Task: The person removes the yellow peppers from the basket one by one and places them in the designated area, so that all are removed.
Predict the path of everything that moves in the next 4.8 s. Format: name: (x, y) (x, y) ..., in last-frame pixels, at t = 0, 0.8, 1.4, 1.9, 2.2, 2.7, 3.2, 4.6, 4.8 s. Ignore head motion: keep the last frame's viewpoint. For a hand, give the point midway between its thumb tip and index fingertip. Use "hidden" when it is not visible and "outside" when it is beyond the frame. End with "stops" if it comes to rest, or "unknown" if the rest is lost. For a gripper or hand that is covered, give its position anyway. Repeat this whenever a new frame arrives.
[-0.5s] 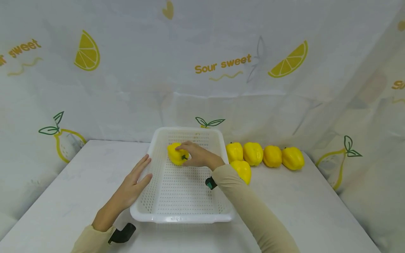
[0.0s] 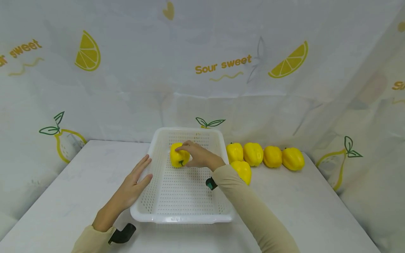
yellow bell pepper: (180, 155) (182, 155) (184, 159) (185, 162) (185, 165) (185, 167) (185, 162) (203, 152) (206, 151)
right hand: (186, 159) (188, 157) (189, 160) (188, 164) (186, 167) (184, 168) (183, 162) (202, 149) (205, 149)

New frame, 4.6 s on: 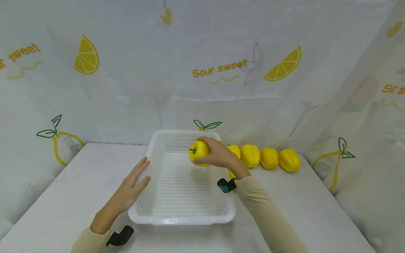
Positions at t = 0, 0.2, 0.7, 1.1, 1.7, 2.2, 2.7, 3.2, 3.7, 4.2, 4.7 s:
yellow bell pepper: (201, 153) (204, 153) (213, 152) (220, 153) (229, 157) (239, 161) (255, 164) (260, 168) (263, 174) (263, 178) (261, 177)
right hand: (200, 151) (203, 150) (213, 148) (221, 148) (230, 152) (241, 155) (257, 154) (263, 157) (263, 164) (262, 168) (264, 169)

